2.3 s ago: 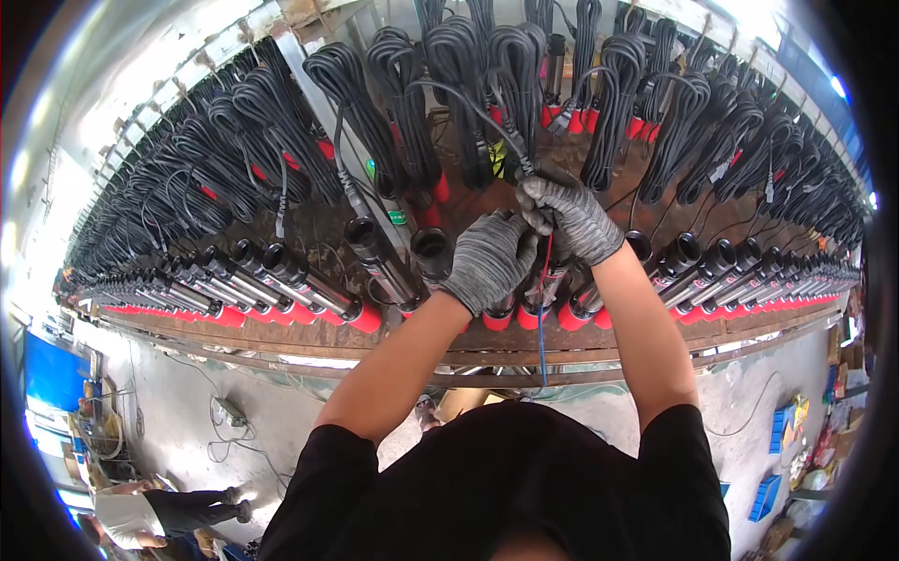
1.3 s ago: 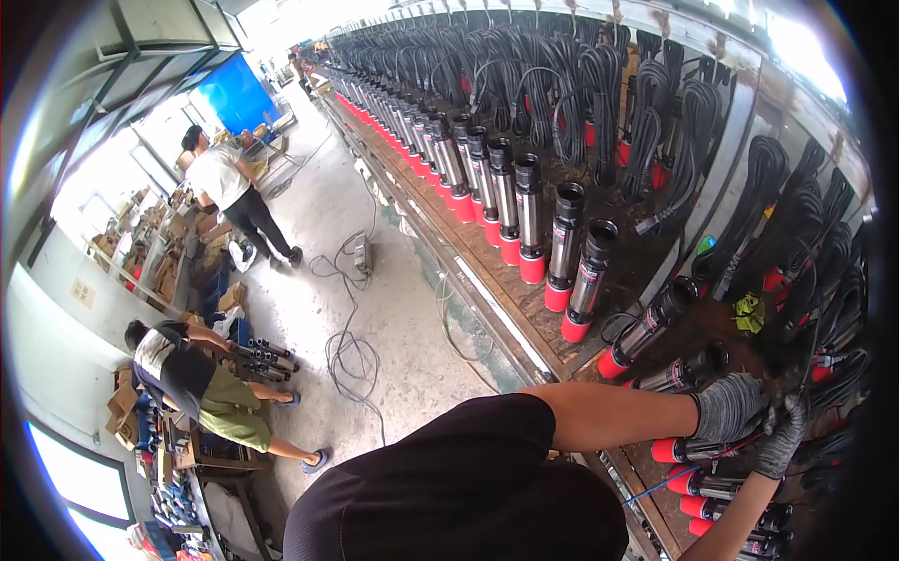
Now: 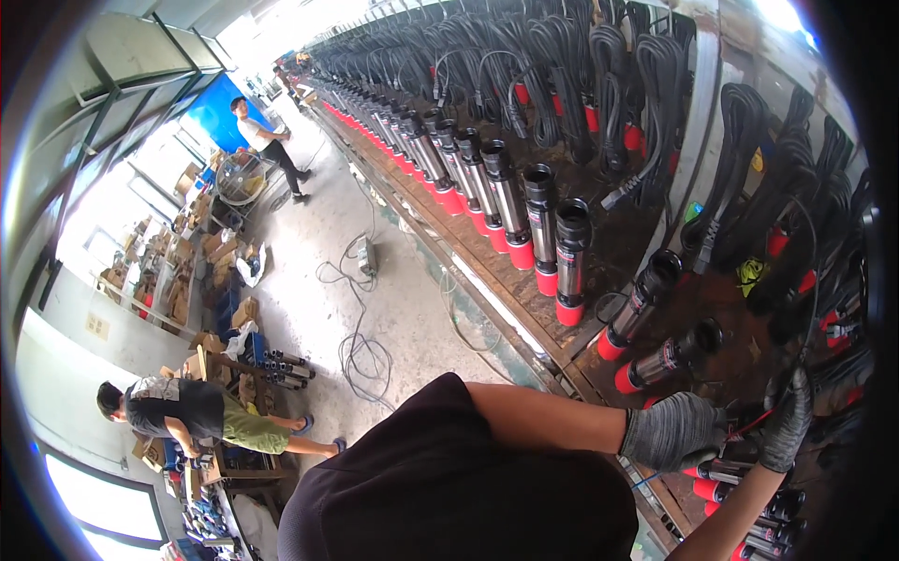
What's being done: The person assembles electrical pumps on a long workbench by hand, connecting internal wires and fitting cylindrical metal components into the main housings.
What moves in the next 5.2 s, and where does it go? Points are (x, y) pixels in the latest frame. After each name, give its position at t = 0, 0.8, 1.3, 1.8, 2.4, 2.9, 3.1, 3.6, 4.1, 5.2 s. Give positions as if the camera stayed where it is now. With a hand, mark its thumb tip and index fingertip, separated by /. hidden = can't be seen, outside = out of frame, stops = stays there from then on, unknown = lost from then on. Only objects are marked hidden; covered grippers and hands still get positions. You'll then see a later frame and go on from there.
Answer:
steel pump with red base: (695, 449) (681, 441) (690, 424) (698, 406) (705, 421) (709, 418) (706, 412) (688, 436) (688, 441) (693, 430)
left hand: (699, 461)/(704, 446) (679, 475)/(678, 460) (685, 458)/(699, 444) (693, 459)/(700, 450) (683, 419)/(688, 418) (691, 429)/(694, 423) (689, 430)/(695, 423) (686, 461)/(726, 408) (689, 466)/(728, 412) (688, 454)/(722, 411)

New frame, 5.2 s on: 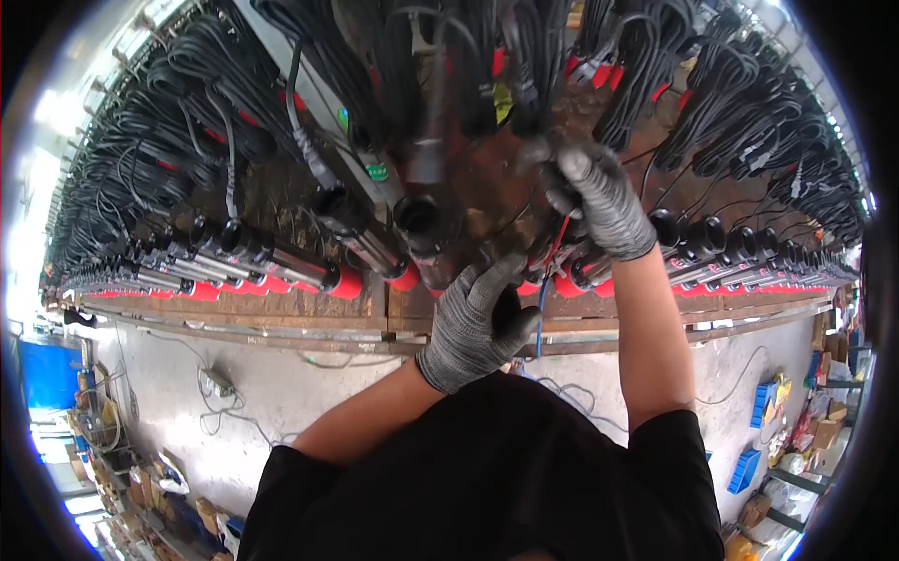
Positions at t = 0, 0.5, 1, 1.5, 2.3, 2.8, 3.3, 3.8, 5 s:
test connector with red and blue wires: (566, 217) (579, 197) (583, 188) (629, 224) (626, 235) (622, 245) (615, 245) (620, 235) (617, 237)
steel pump with red base: (506, 295) (526, 270) (489, 273) (506, 278) hidden hidden hidden hidden (493, 234)
steel pump with red base: (541, 259) (541, 259) (541, 259) (541, 259) (573, 306) (571, 301) (570, 296) (576, 295) (545, 304)
coiled black power cord with plug: (534, 63) (534, 63) (539, 19) (575, 40) (575, 23) (572, 24) (561, 25) (566, 19) (571, 35)
left hand: (530, 312)/(514, 255) (541, 212)/(531, 185) (523, 210)/(514, 188) (568, 207)/(556, 173) (598, 316)/(596, 302) (600, 303)/(599, 291) (597, 290)/(598, 280) (610, 277)/(606, 265) (559, 362)/(568, 343)
right hand: (557, 153)/(534, 155) (580, 122)/(556, 123) (510, 144)/(520, 121) (609, 164)/(587, 144) (585, 181)/(568, 163) (598, 171)/(584, 166) (584, 179)/(570, 144) (599, 171)/(594, 155) (591, 193)/(591, 187)

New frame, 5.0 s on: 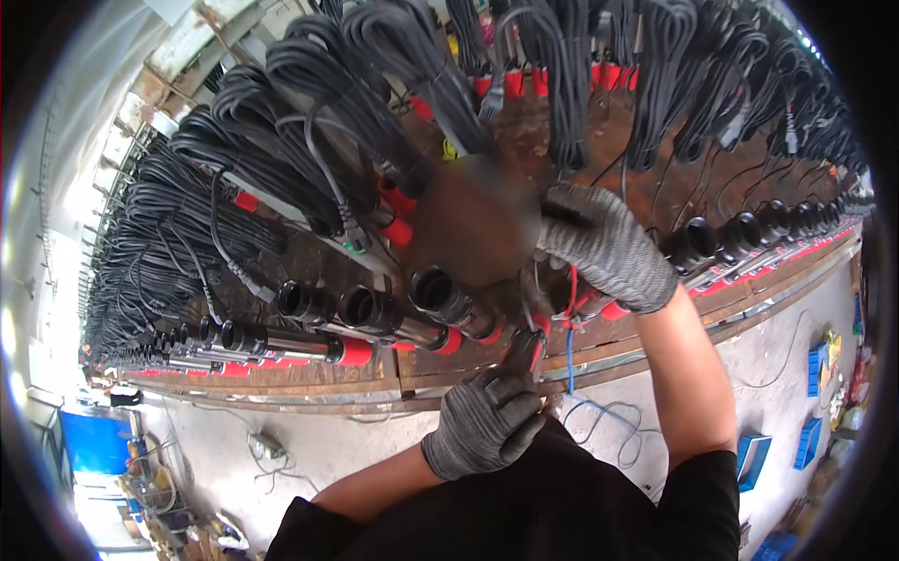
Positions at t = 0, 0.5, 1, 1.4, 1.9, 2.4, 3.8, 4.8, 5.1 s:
test connector with red and blue wires: (573, 278) (587, 268) (586, 262) (575, 281) (570, 280) (577, 265) (587, 265) (596, 260) (606, 235)
steel pump with red base: (520, 358) (526, 342) (526, 338) (531, 347) (529, 341) (539, 375) (540, 375) (546, 318) (558, 311)
coiled black power cord with plug: (428, 77) hidden hidden hidden hidden hidden (470, 155) (433, 87) (433, 87)
left hand: (535, 418)/(538, 400) (574, 408)/(569, 376) (567, 406)/(561, 380) (548, 404)/(548, 378) (551, 398)/(553, 375) (555, 394)/(563, 339) (561, 396)/(557, 340) (578, 288)/(574, 266) (587, 247)/(575, 229)
right hand: (529, 238)/(536, 227) (564, 214)/(551, 211) (575, 208)/(559, 200) (583, 213)/(562, 202) (563, 210)/(541, 196) (543, 196)/(537, 191) (568, 185)/(553, 156) (598, 167)/(573, 179) (608, 141)/(586, 147)

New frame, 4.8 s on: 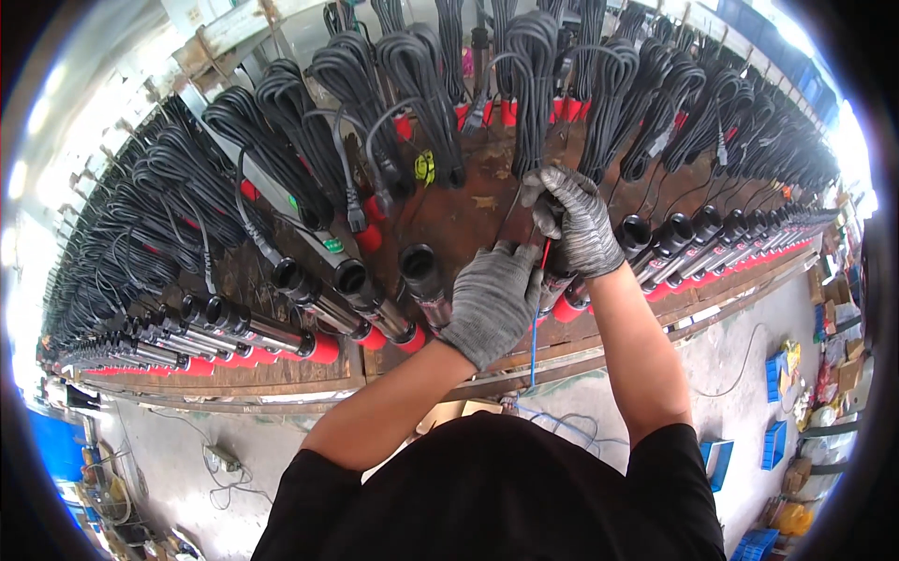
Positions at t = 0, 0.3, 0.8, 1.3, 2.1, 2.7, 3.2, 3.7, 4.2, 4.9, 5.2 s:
test connector with red and blue wires: (546, 245) (554, 229) (517, 175) (601, 219) (609, 233) (613, 233) (609, 231) (607, 224) (610, 225) stops
steel pump with red base: (506, 302) (515, 298) (512, 295) (489, 302) (488, 269) stops
steel pump with red base: (555, 280) (555, 280) (555, 280) (555, 280) (560, 283) (551, 288) (556, 296) (552, 318) (557, 312) (572, 325) (573, 325)
coiled black power cord with plug: (531, 91) (531, 91) (534, 65) (532, 97) (547, 90) (544, 113) (553, 122) (540, 158) (545, 160) (552, 164) (533, 166)
left hand: (532, 273)/(528, 256) (538, 242)/(529, 229) (527, 249)/(520, 241) (522, 243)/(518, 233) (578, 244)/(571, 232) (581, 234)/(567, 226) (594, 274)/(584, 266) (601, 366)/(603, 344) (589, 347)/(591, 330) (599, 341)/(585, 282) (599, 341)/(580, 271)
right hand: (548, 174)/(528, 184) (556, 157)/(539, 162) (478, 118)/(483, 127) (597, 150)/(575, 154) (591, 166)/(565, 175) (591, 173)/(572, 164) (594, 180)/(582, 178) (593, 184)/(576, 183) (595, 184)/(574, 180) (597, 181)/(578, 178) (599, 171)/(583, 171)

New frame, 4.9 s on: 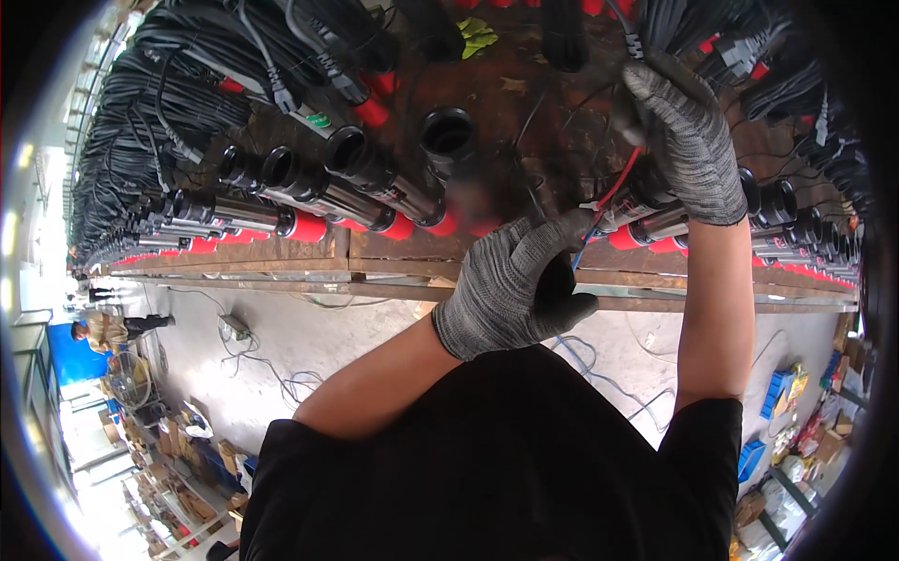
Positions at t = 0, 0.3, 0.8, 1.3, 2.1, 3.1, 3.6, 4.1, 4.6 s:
test connector with red and blue wires: (635, 151) (647, 157) (644, 158) (643, 159) (646, 174) (759, 306) hidden (811, 287) (791, 238)
steel pump with red base: (555, 269) (555, 270) (555, 269) (554, 276) (569, 224) (527, 221) (542, 215) (551, 184) (551, 184)
coiled black power cord with plug: (563, 35) (539, 36) (547, 29) (547, 31) outside stops
left hand: (585, 303)/(584, 217) (586, 304)/(579, 199) (586, 300)/(580, 200) (589, 307)/(582, 206) (596, 239)/(601, 178) (617, 128)/(600, 109) (618, 122)/(605, 104) (586, 43)/(600, 15) (658, 13)/(636, 4)
right hand: (634, 75)/(607, 64) (641, 63)/(620, 60) (639, 61)/(615, 66) (641, 60)/(613, 61) (617, 96)/(585, 95) (814, 224)/(805, 195) unknown

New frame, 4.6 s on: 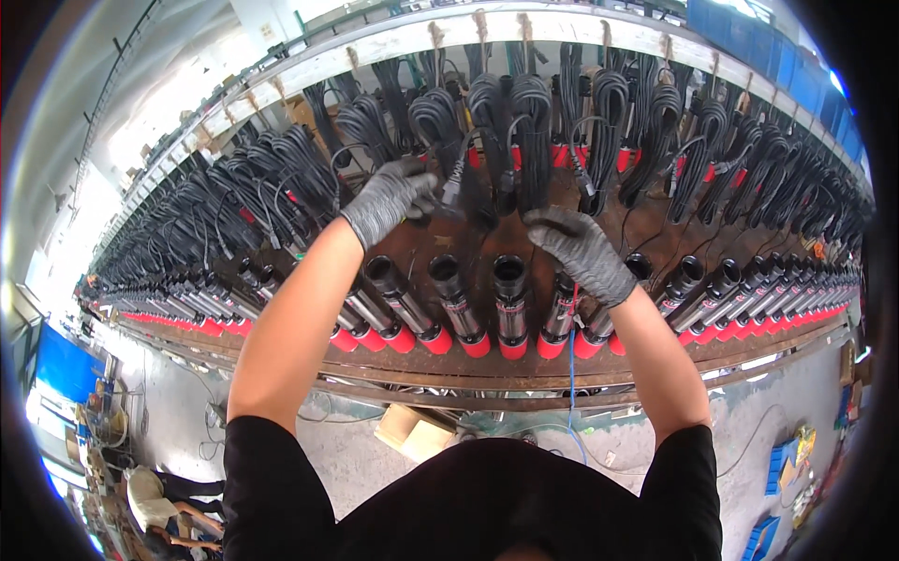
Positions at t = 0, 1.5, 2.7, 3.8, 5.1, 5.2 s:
test connector with red and blue wires: (575, 285) (520, 270) (556, 281) (506, 258) (503, 270) (497, 269)
steel pump with red base: (458, 304) (469, 316) (487, 318) (450, 336) (452, 344) (451, 345)
coiled black power cord with plug: (449, 154) (464, 150) (510, 143) (455, 177) (454, 203) (450, 204)
left hand: (434, 178)/(436, 174) (492, 273)/(490, 262) (505, 262)/(502, 247) (456, 368)/(457, 352) (462, 357)/(451, 297) (462, 357)/(451, 297)
right hand: (531, 236)/(527, 220) (528, 208)/(525, 223) (560, 215)/(557, 209) (499, 223)/(498, 223) (509, 211)/(502, 213) (502, 213)/(496, 215)

